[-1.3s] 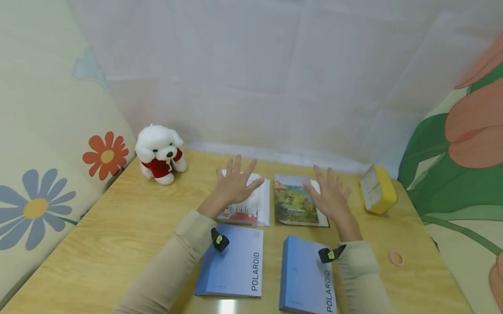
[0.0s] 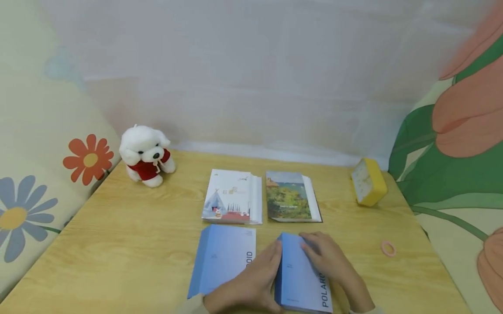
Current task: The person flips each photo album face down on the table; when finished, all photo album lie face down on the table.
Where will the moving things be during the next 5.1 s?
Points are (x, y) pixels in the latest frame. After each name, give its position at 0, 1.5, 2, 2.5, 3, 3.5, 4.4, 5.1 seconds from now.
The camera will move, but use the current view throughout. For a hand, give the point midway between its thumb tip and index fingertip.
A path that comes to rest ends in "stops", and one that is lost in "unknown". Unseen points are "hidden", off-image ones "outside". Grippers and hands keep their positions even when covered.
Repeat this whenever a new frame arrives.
blue Polaroid photo album: (303, 272) (290, 264) (302, 264) (307, 272) stops
left hand: (269, 270) (280, 268) (280, 268) (285, 282) (285, 284) (226, 258) (193, 263) (216, 263)
right hand: (282, 237) (279, 220) (292, 224) (303, 239) (305, 242) (260, 216) (224, 232) (219, 213)

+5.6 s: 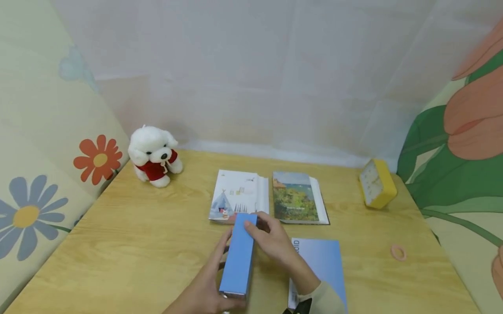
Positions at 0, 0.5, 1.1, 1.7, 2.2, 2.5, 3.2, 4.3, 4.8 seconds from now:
left hand: (226, 259) (227, 264) (216, 272) (229, 246) (266, 204) (265, 203) (272, 190) (288, 200) (281, 204)
right hand: (228, 218) (235, 216) (235, 227) (250, 214) (290, 168) (281, 174) (278, 166) (286, 157) (299, 167)

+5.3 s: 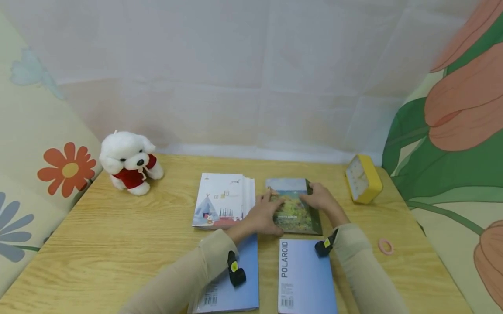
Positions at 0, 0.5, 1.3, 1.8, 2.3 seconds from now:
left hand: (268, 213) (216, 193) (191, 209) (187, 195) (210, 196)
right hand: (289, 188) (265, 173) (223, 178) (211, 167) (216, 157)

